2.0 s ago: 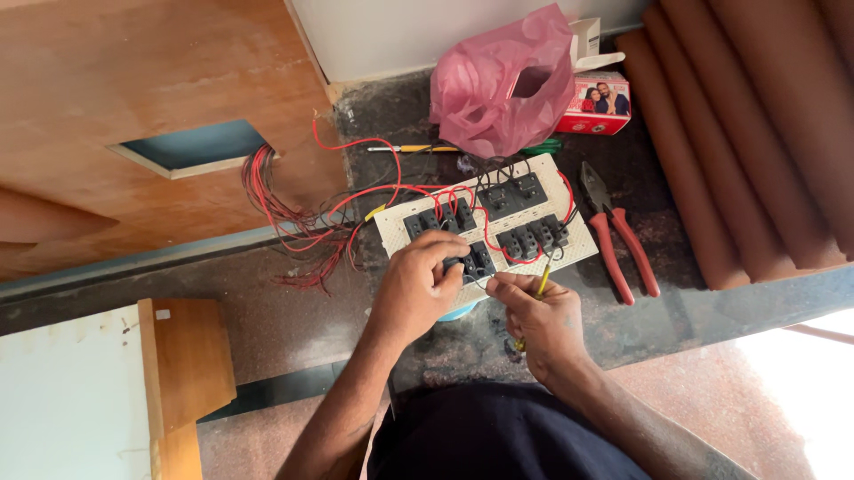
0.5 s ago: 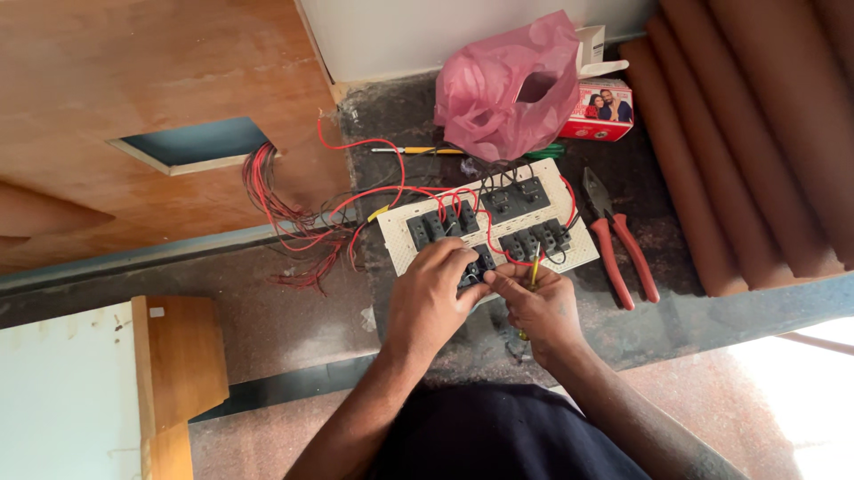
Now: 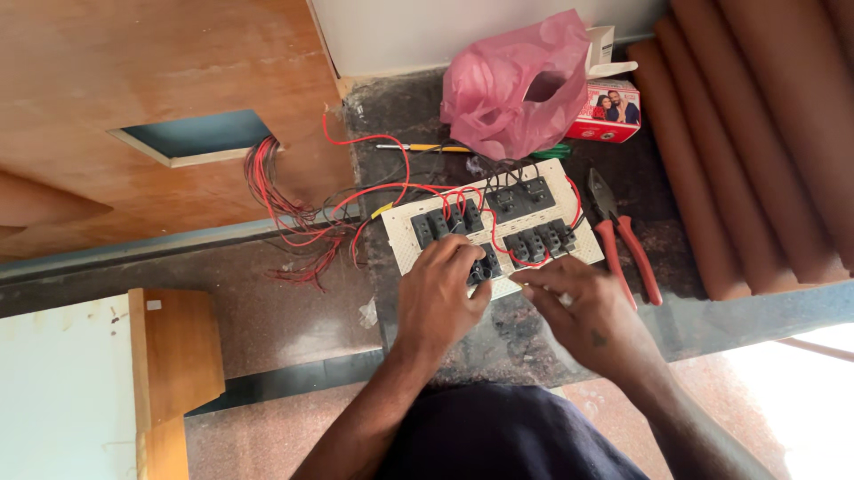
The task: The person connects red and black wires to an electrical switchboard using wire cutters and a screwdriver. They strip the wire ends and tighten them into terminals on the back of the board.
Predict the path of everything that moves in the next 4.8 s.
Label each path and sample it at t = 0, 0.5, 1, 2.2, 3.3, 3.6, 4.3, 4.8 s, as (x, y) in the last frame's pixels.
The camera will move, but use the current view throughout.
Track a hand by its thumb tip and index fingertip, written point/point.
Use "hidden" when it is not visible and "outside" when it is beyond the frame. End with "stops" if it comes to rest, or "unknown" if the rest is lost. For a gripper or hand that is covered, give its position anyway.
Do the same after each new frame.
yellow tester screwdriver: (544, 289) (541, 277) (523, 254) (486, 251) (485, 254) (486, 266) (495, 261) (488, 264)
right hand: (528, 296)/(520, 275) (524, 289)/(522, 268) (512, 269)/(511, 244) (472, 268)/(462, 211) (487, 269)/(481, 233) (476, 273)/(474, 237) (475, 267)/(487, 223) (467, 267)/(471, 238)

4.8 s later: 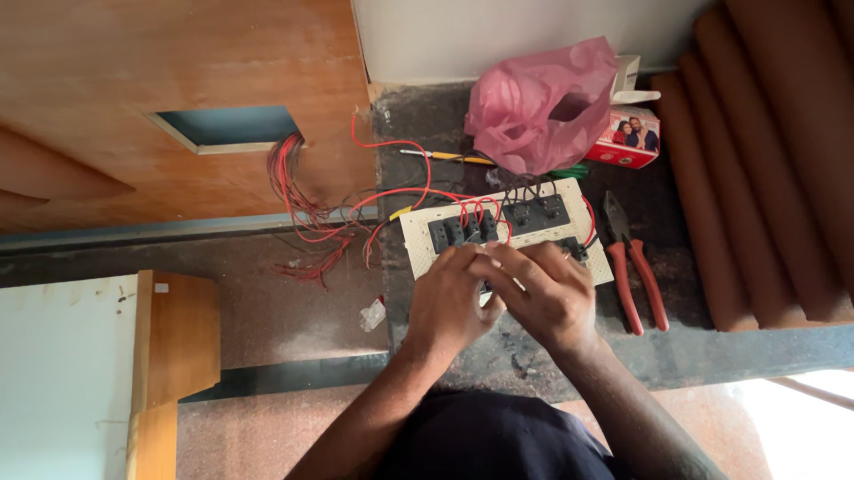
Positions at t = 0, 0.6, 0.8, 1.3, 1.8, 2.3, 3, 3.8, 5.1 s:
left hand: (497, 297)/(491, 272) (502, 287)/(492, 268) (501, 289)/(492, 266) (502, 292)/(492, 266) (499, 287)/(492, 268) (496, 285)/(494, 271) (496, 287)/(494, 271) (487, 292)/(495, 283) (487, 282)/(492, 276)
right hand: (482, 271)/(490, 242) (501, 275)/(503, 232) (496, 266)/(514, 227) (495, 266)/(514, 224) (487, 271)/(488, 238) (491, 273)/(510, 259) (481, 269)/(501, 251) (496, 272)/(507, 266) (527, 271)/(508, 259)

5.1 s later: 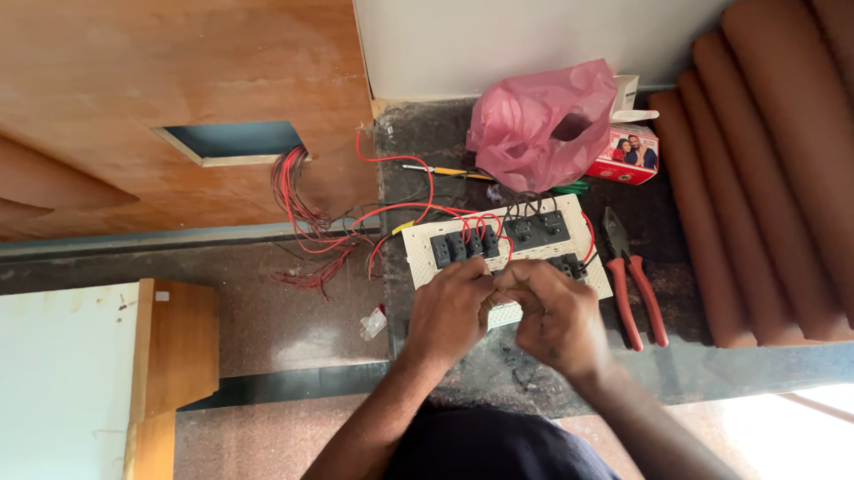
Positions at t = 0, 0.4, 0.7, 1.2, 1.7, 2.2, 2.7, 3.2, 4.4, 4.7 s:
yellow tester screwdriver: (507, 293) (519, 299) (514, 295) (514, 293) (559, 223) (546, 218) (531, 214) (517, 209) (489, 207) (486, 208)
left hand: (486, 298)/(492, 292) (487, 300)/(491, 298) (484, 306)/(490, 293) (490, 297)/(491, 291) (507, 307)/(492, 266) (499, 302)/(490, 270) (496, 297)/(488, 273) (493, 298)/(487, 277) (487, 228)/(488, 225) (491, 234)/(496, 226)
right hand: (526, 288)/(506, 276) (514, 306)/(503, 302) (528, 299)/(510, 286) (512, 288)/(515, 282) (551, 215)/(564, 203) (522, 227)/(554, 185) (509, 222)/(531, 189) (488, 210)/(520, 195) (491, 166)/(492, 213) (488, 169)/(508, 216)

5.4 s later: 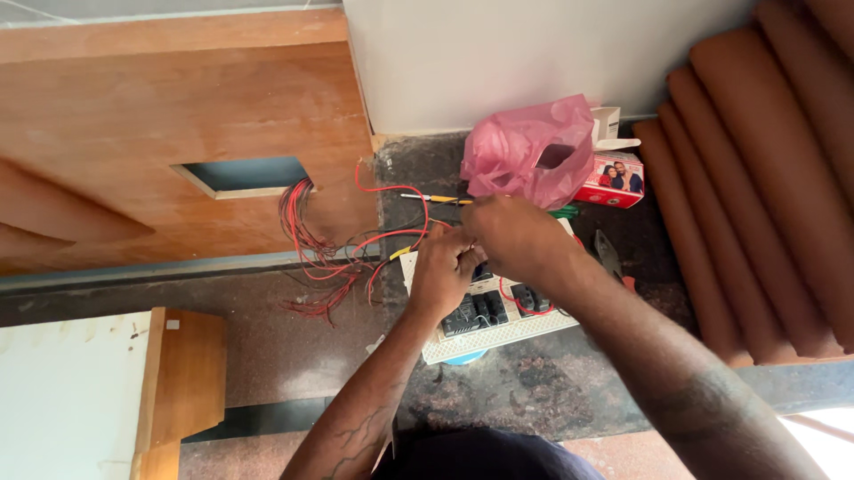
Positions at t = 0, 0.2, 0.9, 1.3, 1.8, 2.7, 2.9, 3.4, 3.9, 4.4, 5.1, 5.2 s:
yellow tester screwdriver: hidden hidden hidden hidden (477, 225) (488, 247) hidden hidden hidden hidden hidden hidden
left hand: (486, 253)/(487, 239) (481, 252)/(479, 246) (492, 253)/(492, 242) (483, 253)/(482, 242) (491, 248)/(483, 243) (498, 258)/(487, 244) (486, 258)/(481, 252) (468, 253)/(485, 242) (488, 250)/(484, 246) (485, 253)/(485, 246) (478, 250)/(482, 240) (479, 247)/(483, 240)
right hand: (487, 253)/(478, 236) (483, 256)/(477, 244) (489, 248)/(518, 242) (496, 255)/(483, 241) (472, 189)/(468, 213) (501, 252)/(501, 246) (496, 249)/(502, 237) (499, 249)/(501, 242) (453, 196)/(460, 201) (487, 183)/(478, 213) (481, 185)/(488, 226) (464, 185)/(480, 224)

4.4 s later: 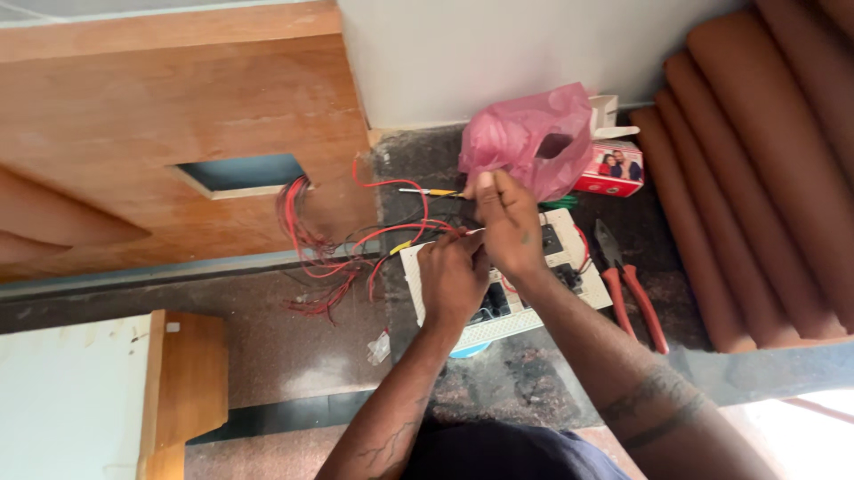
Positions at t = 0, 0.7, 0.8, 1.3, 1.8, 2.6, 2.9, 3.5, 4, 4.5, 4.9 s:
left hand: (485, 247)/(485, 240) (478, 245)/(482, 234) (479, 242)/(483, 234) (486, 236)/(482, 222) (483, 237)/(482, 233) (490, 249)/(479, 241) (486, 250)/(483, 243) (479, 246)/(484, 228) (485, 251)/(484, 240) (489, 243)/(480, 234) (500, 240)/(493, 237)
right hand: (485, 176)/(478, 207) (480, 179)/(488, 220) (463, 179)/(480, 218) (487, 231)/(497, 223) (492, 242)/(490, 229) (488, 253)/(486, 241) (473, 239)/(494, 230) (487, 228)/(493, 226) (487, 254)/(489, 237) (479, 256)/(472, 234) (503, 237)/(507, 222)

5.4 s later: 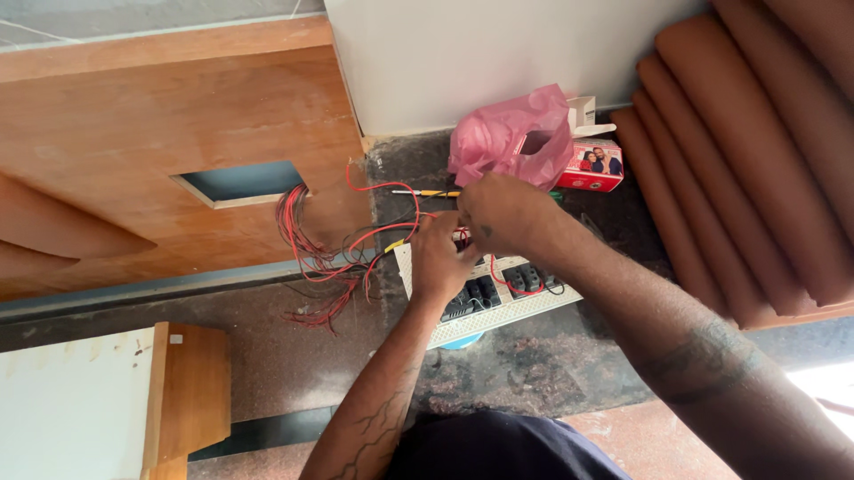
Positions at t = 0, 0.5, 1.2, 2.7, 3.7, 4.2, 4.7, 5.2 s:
yellow tester screwdriver: hidden hidden hidden (504, 227) (515, 244) (546, 254) (516, 245) (525, 237)
left hand: (483, 244)/(469, 228) (484, 240)/(474, 225) (478, 244)/(479, 232) (467, 235)/(470, 217) (487, 235)/(483, 229) (481, 231)/(477, 228) (480, 229)/(478, 225) (492, 235)/(484, 233)
right hand: (478, 234)/(484, 224) (482, 232)/(484, 222) (481, 234)/(493, 218) (492, 244)/(505, 240) (504, 254)/(514, 247) (520, 258)/(527, 261) (511, 251)/(514, 244) (509, 247)/(516, 250)

